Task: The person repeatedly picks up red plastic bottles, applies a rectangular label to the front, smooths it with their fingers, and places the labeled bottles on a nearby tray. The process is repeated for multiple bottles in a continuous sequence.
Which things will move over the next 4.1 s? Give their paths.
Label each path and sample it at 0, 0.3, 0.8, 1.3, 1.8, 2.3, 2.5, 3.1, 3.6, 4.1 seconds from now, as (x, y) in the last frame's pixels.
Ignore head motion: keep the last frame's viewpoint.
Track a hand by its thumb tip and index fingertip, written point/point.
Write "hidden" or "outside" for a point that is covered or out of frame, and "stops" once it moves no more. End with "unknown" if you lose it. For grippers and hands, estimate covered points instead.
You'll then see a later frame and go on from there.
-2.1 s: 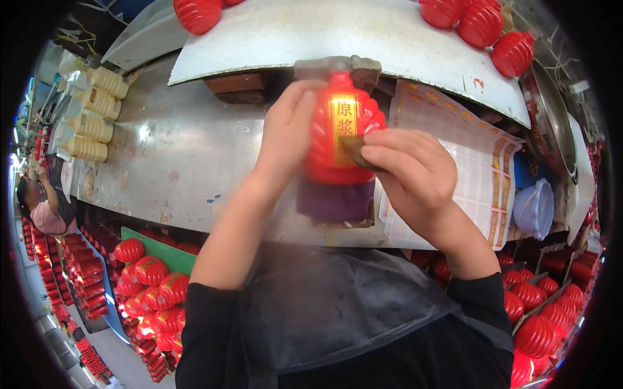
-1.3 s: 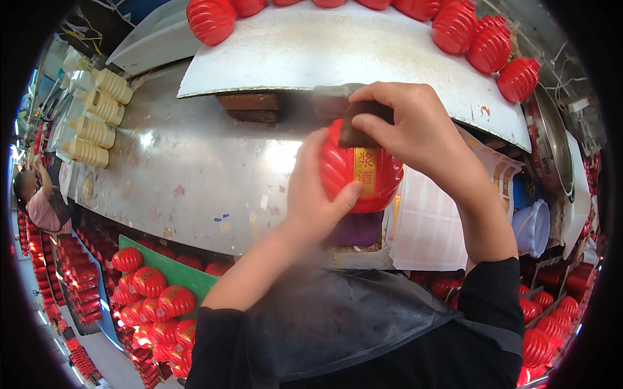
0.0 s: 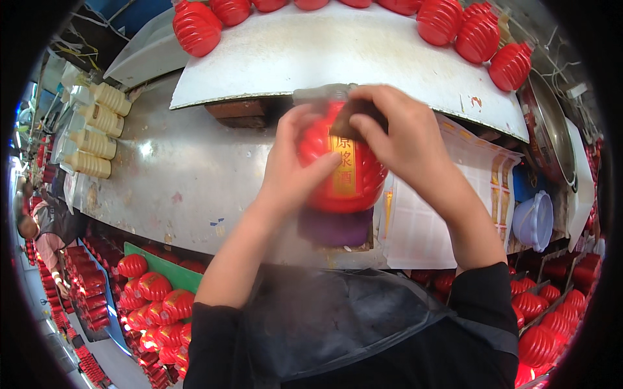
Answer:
red ribbed bottle: (343, 163) (346, 166) (348, 178) (345, 180) (335, 174) (325, 172) (335, 185) (200, 316) (206, 322) (203, 325)
brown scraper: (352, 119) (356, 103) (385, 142) (377, 145) (367, 127) (361, 175) (376, 142) (293, 120) (290, 139) (395, 65)
left hand: (335, 154)/(309, 108) (346, 137)/(322, 101) (331, 141)/(325, 110) (337, 121)/(338, 114) (309, 110)/(305, 108) (304, 119)/(296, 131) (318, 141)/(303, 147) (186, 309)/(184, 315) (205, 324)/(201, 325) (171, 315)/(168, 313)
right hand: (360, 116)/(357, 94) (359, 104)/(355, 84) (384, 141)/(387, 115) (382, 143)/(383, 118) (371, 136)/(367, 114) (361, 172)/(359, 149) (375, 137)/(372, 113) (297, 117)/(275, 92) (288, 133)/(269, 115) (358, 23)/(369, 34)

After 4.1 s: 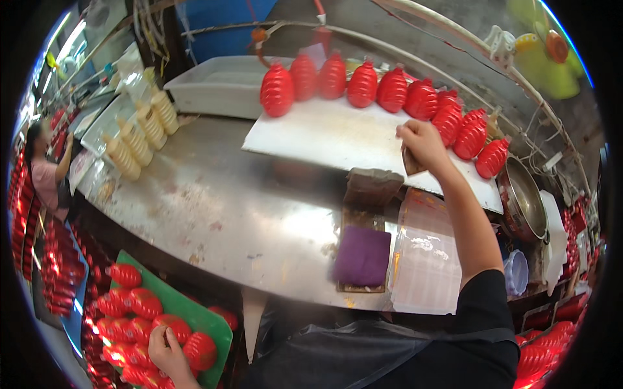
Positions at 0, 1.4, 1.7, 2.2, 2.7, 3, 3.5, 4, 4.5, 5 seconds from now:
brown scraper: (414, 160) (546, 196) (545, 237) hidden hidden hidden (427, 241) (392, 276) hidden hidden
red ribbed bottle: (447, 124) (525, 166) (522, 199) (518, 204) (525, 196) (541, 180) (387, 243) (368, 229) (369, 224) (374, 224)
left hand: (167, 332)/(164, 329) (288, 257)/(289, 259) (282, 255)/(283, 258) (277, 261)/(278, 263) (279, 262)/(279, 264) (292, 258)/(292, 251) (386, 265)/(389, 217) (367, 233)/(350, 199) (353, 216)/(348, 193) (354, 229)/(340, 196)
right hand: (397, 128)/(400, 137) (549, 173)/(546, 183) (537, 201)/(533, 203) (521, 216)/(527, 219) (539, 199)/(537, 205) (560, 188)/(559, 191) (398, 207)/(399, 209) (385, 244)/(397, 213) (384, 243)/(394, 220) (464, 314)/(468, 305)

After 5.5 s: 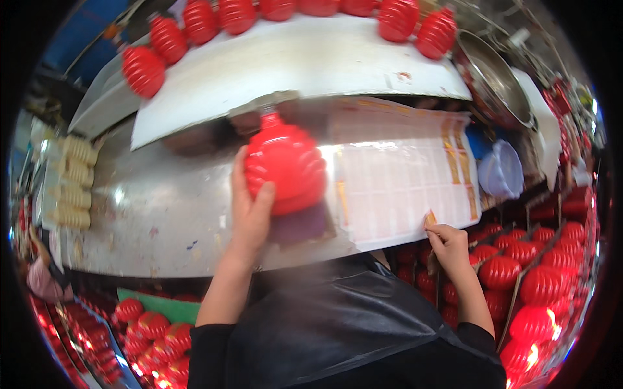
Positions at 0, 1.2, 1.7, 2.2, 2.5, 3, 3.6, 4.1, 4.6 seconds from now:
brown scraper: hidden (331, 191) (337, 186) (345, 208) (346, 209) (347, 206) (348, 204) (341, 188) (297, 143)
gold rectangular label: (430, 220) (240, 151) (246, 155) (258, 169) (260, 170) (264, 167) (265, 164) (253, 155) (242, 158)
left hand: (270, 179)/(244, 148) (296, 186)/(254, 141) (290, 182)/(255, 143) (287, 173)/(256, 140) (290, 175)/(256, 140) (285, 174)/(257, 140) (288, 175)/(255, 139) (293, 179)/(257, 133) (294, 178)/(257, 132)
right hand: (429, 231)/(428, 227) (303, 164)/(289, 140) (301, 156)/(285, 128) (303, 181)/(307, 127) (303, 181)/(305, 127) (304, 171)/(303, 126) (307, 166)/(304, 131) (302, 164)/(287, 136) (300, 145)/(284, 127)

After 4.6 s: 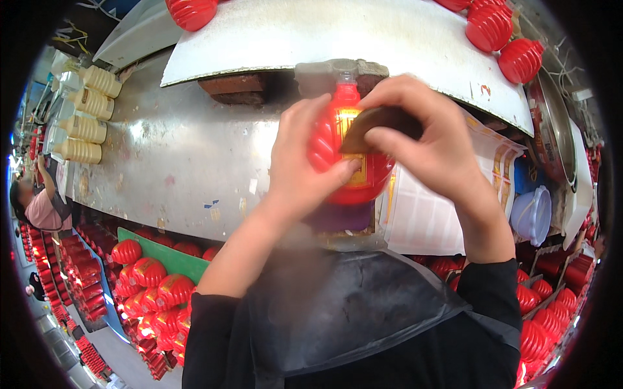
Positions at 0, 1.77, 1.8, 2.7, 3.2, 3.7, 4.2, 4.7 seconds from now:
brown scraper: (378, 128) (361, 189) (358, 198) (368, 131) (386, 145) (376, 112) (353, 211) (400, 147)
red ribbed bottle: (349, 151) (350, 150) (350, 149) (358, 178) (352, 169) (355, 170) (350, 151) (353, 168)
gold rectangular label: (351, 148) (355, 146) (355, 146) (360, 196) (355, 176) (358, 178) (352, 151) (361, 170)
left hand: (353, 161)/(324, 97) (346, 104)/(336, 102) (346, 105)/(336, 103) (364, 162)/(346, 101) (336, 113)/(341, 90) (369, 132)/(351, 91) (347, 96)/(338, 82) (337, 103)/(342, 89)
right hand: (378, 131)/(369, 105) (376, 195)/(368, 196) (370, 216)/(361, 217) (377, 135)/(367, 103) (385, 148)/(388, 118) (386, 115)/(384, 89) (374, 216)/(367, 219) (396, 153)/(400, 129)

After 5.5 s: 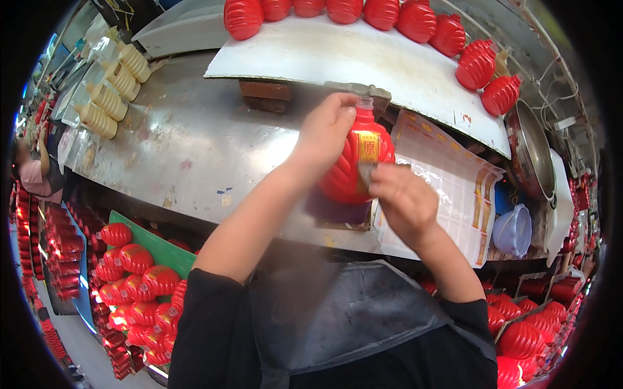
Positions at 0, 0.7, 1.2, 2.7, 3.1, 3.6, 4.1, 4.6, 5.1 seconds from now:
brown scraper: (367, 175) (406, 143) (475, 123) (423, 55) (573, 202) hidden hidden hidden (532, 212)
red ribbed bottle: (357, 159) (362, 172) (276, 137) (200, 61) stops
gold rectangular label: (367, 156) (378, 168) (293, 139) hidden hidden hidden hidden hidden hidden
red ribbed bottle: (242, 17) (242, 17) (242, 17) (363, 44) (567, 153) (541, 187) (534, 177) (547, 174) (486, 154)
red ribbed bottle: (275, 8) (275, 8) (275, 8) (275, 8) (272, 6) (268, 18) (261, 28) (367, 60) (384, 54)
red ribbed bottle: (309, 6) (309, 6) (309, 6) (309, 6) (309, 6) outside (322, 16) (432, 69) (438, 71)
left hand: (350, 110)/(356, 103) (373, 121)/(366, 108) (259, 106)/(251, 96) outside outside outside outside (439, 40)/(441, 34) (422, 45)/(419, 24)
right hand: (383, 190)/(377, 185) (410, 147)/(414, 129) (479, 102)/(473, 101) (394, 13)/(398, 20) (586, 180)/(580, 186) (554, 198)/(553, 201) (539, 188)/(544, 191) (562, 188)/(558, 190) (532, 153)/(532, 159)

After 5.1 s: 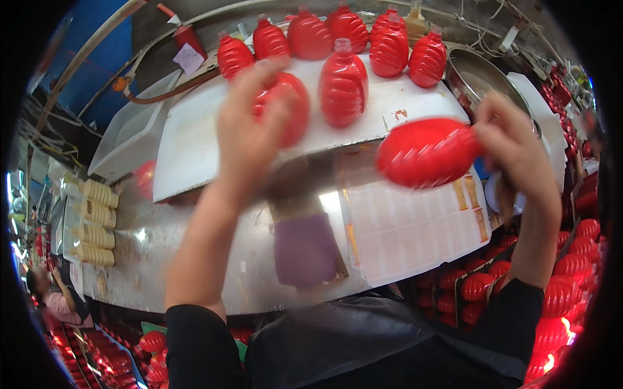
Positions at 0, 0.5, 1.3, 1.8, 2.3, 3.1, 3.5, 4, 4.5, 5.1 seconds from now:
brown scraper: (504, 194) (350, 216) (374, 266) (448, 257) hidden hidden (339, 254) (342, 241) (352, 260) (353, 260)
red ribbed bottle: (428, 153) (294, 233) stops
gold rectangular label: hidden hidden (459, 196) (458, 197) (433, 246) (273, 221) (274, 228) (278, 225) (285, 229) (286, 229)
left hand: (288, 97)/(280, 70) (300, 229)/(281, 194) (272, 216)/(264, 193) (267, 219)/(258, 196) (274, 222)/(258, 196) (296, 213)/(275, 189) (300, 232)/(267, 196) (310, 243)/(271, 203) (299, 231)/(274, 201) (282, 225)/(271, 199)
right hand: (478, 126)/(483, 130) (307, 178)/(307, 167) (364, 226)/(365, 214) (458, 228)/(454, 211) (431, 268)/(431, 257) (318, 247)/(304, 233) (316, 225)/(306, 205) (308, 214)/(295, 187) (316, 236)/(312, 188) (316, 234)/(312, 188)

